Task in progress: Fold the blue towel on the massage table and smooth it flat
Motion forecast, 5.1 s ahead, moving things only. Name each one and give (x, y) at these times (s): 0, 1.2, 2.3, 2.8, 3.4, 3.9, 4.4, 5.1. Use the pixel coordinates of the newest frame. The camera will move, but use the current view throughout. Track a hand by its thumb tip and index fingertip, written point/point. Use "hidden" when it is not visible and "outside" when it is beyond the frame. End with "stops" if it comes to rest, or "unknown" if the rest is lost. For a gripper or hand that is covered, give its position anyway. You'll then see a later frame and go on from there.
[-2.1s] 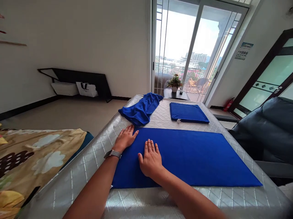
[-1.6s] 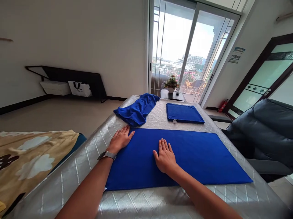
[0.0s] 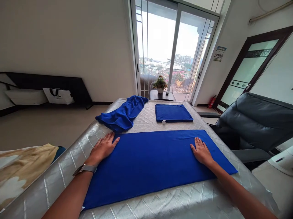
right hand: (191, 145)/(195, 138) (180, 138)/(183, 131) (199, 133)/(202, 129) (131, 154)/(139, 141) (106, 178)/(118, 158) (140, 166)/(146, 152) (168, 163)/(173, 150) (207, 154)/(212, 147)

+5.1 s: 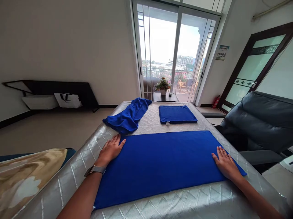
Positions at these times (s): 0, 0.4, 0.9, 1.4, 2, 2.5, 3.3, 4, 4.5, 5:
right hand: (213, 155)/(218, 148) (217, 154)/(222, 148) (197, 149)/(200, 141) (138, 149)/(144, 139) (163, 141)/(167, 134) (196, 136)/(199, 131) (206, 135)/(208, 131) stops

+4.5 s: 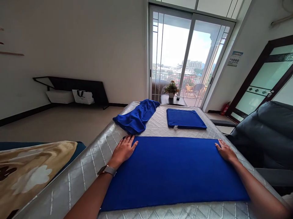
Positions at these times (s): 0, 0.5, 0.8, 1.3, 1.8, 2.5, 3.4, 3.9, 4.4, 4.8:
right hand: (216, 144)/(219, 140) (216, 144)/(219, 140) (209, 143)/(208, 136) (146, 148)/(151, 139) (150, 148)/(156, 138) (209, 143)/(213, 139) (213, 145)/(215, 140) (213, 145)/(216, 140) (178, 144)/(180, 137) (137, 164)/(144, 149)

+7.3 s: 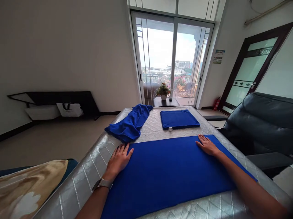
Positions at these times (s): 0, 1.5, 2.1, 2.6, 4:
right hand: (197, 142)/(198, 135) (125, 183)/(135, 162) (135, 184)/(143, 163) (188, 169)/(192, 155) (165, 153)/(167, 144)

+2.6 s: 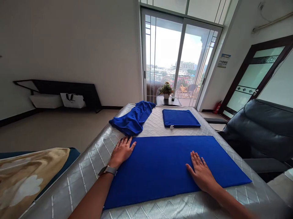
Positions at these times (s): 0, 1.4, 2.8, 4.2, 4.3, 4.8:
right hand: (186, 165)/(191, 154) (167, 149)/(168, 141) (207, 140)/(206, 135) stops

